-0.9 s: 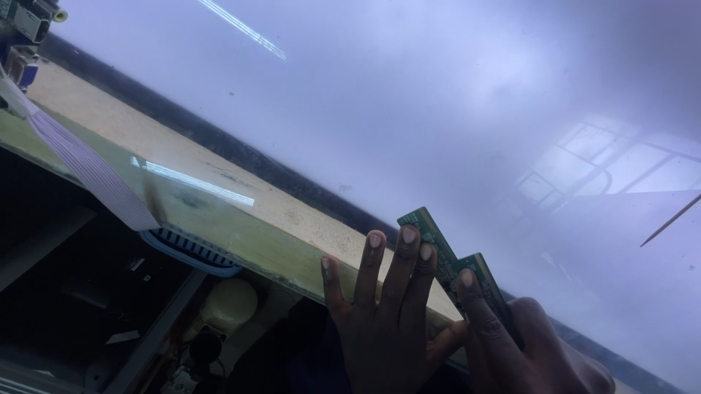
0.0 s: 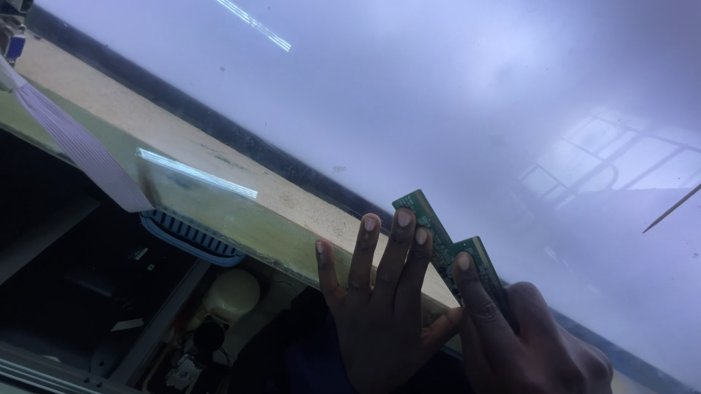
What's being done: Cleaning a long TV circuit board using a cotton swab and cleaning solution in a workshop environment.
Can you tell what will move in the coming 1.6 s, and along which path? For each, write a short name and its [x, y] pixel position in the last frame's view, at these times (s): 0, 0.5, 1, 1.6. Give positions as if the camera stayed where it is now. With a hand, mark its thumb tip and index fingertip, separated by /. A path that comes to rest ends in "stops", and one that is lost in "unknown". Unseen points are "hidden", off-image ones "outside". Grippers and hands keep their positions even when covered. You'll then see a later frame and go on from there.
green circuit board strip with gold edge: [483, 280] [471, 266] [472, 274] [621, 279]
left hand: [478, 305]/[426, 231] [470, 303]/[424, 232] [462, 299]/[424, 232] [500, 334]/[425, 243]
right hand: [502, 292]/[464, 256] [482, 280]/[449, 240] [479, 273]/[443, 235] [591, 284]/[594, 247]

